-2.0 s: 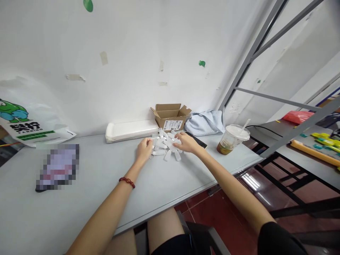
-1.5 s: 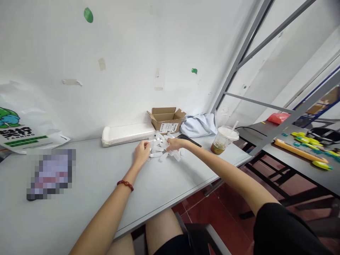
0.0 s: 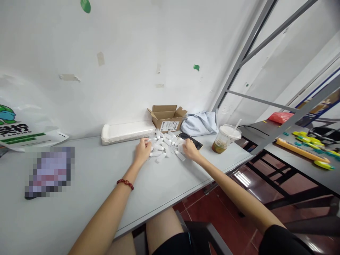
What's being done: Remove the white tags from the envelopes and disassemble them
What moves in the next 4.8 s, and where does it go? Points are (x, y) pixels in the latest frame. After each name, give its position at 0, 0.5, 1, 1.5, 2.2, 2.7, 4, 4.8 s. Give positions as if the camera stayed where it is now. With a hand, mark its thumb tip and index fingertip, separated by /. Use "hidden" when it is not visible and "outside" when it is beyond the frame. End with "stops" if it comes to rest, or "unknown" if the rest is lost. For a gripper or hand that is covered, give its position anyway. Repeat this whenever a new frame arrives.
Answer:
pile of small white plastic tags: (165, 145) (165, 145) (165, 145) (167, 145) (167, 144) (171, 140) (169, 144) (169, 144)
handful of small white plastic tags: (181, 144) (179, 145) (184, 145) (180, 151) (186, 150) (184, 149) (136, 146) (133, 154)
left hand: (150, 141)/(149, 140) (151, 142)/(150, 140) (151, 142)/(150, 140) (160, 144)/(154, 138) (169, 162)/(158, 137) (173, 151)/(161, 133) (132, 150)/(134, 154) (135, 156)/(131, 160)
right hand: (185, 144)/(185, 143) (178, 148)/(184, 146) (187, 149)/(190, 146) (184, 159)/(181, 153) (189, 158)/(189, 150) (187, 158)/(187, 150) (132, 152)/(135, 147) (130, 160)/(132, 153)

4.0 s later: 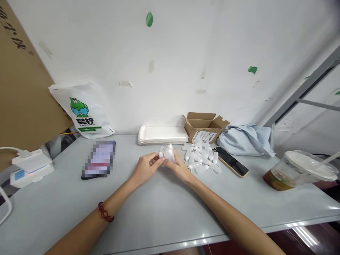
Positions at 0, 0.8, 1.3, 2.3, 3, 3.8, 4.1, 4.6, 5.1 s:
handful of small white plastic tags: (168, 154) (164, 161) (165, 162) (165, 162) (167, 162) (167, 163) (165, 161) stops
left hand: (164, 158)/(164, 162) (165, 164)/(161, 167) (165, 167)/(158, 167) (167, 167)/(165, 159) (168, 166)/(166, 162) (161, 159)/(158, 162) (158, 158)/(157, 163) (154, 162)/(151, 168) (158, 159)/(157, 160)
right hand: (164, 160)/(166, 154) (160, 168)/(163, 159) (159, 171)/(160, 162) (160, 171)/(161, 164) (161, 171)/(163, 162) (161, 171)/(165, 164) (160, 168)/(162, 161) (157, 171)/(159, 162) (162, 168)/(161, 162)

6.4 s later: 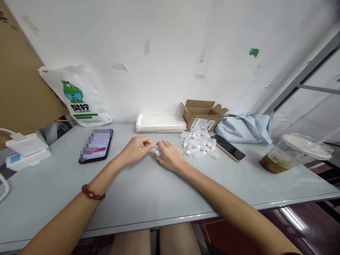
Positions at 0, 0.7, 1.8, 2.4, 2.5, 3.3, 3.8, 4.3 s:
left hand: (153, 145)/(151, 149) (146, 137)/(145, 141) (158, 148)/(160, 147) (158, 148)/(159, 149) (157, 146)/(157, 149) (156, 148)/(156, 151) (158, 148)/(156, 150) (159, 149)/(156, 149)

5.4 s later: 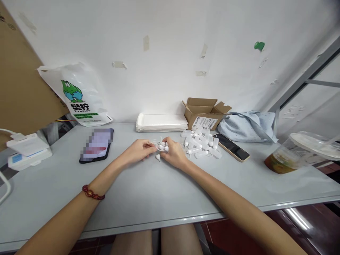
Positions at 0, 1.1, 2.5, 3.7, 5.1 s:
left hand: (159, 149)/(155, 152) (160, 148)/(162, 145) (161, 153)/(155, 157) (162, 151)/(153, 155) (157, 146)/(155, 148)

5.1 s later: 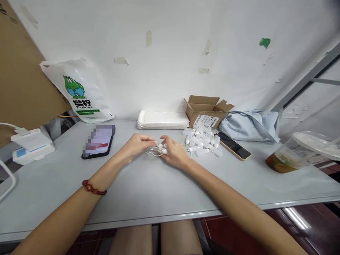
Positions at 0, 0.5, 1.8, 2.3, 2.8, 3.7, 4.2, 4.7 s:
left hand: (158, 144)/(156, 146) (160, 147)/(155, 151) (157, 142)/(150, 150) (161, 144)/(156, 151) (163, 145)/(155, 151) (150, 132)/(152, 137) (165, 149)/(165, 150) (165, 147)/(161, 151)
right hand: (161, 153)/(159, 139) (160, 154)/(158, 144) (162, 150)/(162, 145) (161, 153)/(161, 147) (160, 153)/(160, 146) (161, 152)/(160, 144) (162, 150)/(161, 144) (165, 148)/(163, 142)

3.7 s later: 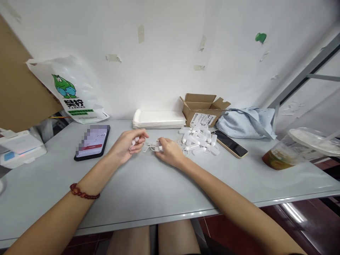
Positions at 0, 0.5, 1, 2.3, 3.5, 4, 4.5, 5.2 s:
handful of small white plastic tags: (157, 147) (159, 147) (159, 145) (158, 145) (159, 146) (157, 150) (157, 152) (155, 156)
left hand: (145, 131)/(147, 137) (161, 148)/(161, 149) (160, 147)/(157, 151) (161, 146)/(155, 154) (150, 136)/(151, 141) (158, 146)/(159, 144) (156, 148)/(159, 150) (155, 149)/(158, 154)
right hand: (157, 151)/(156, 143) (159, 149)/(157, 144) (162, 148)/(160, 141) (162, 148)/(160, 142) (162, 147)/(160, 138) (157, 155)/(156, 133) (156, 157)/(154, 134) (153, 159)/(152, 137)

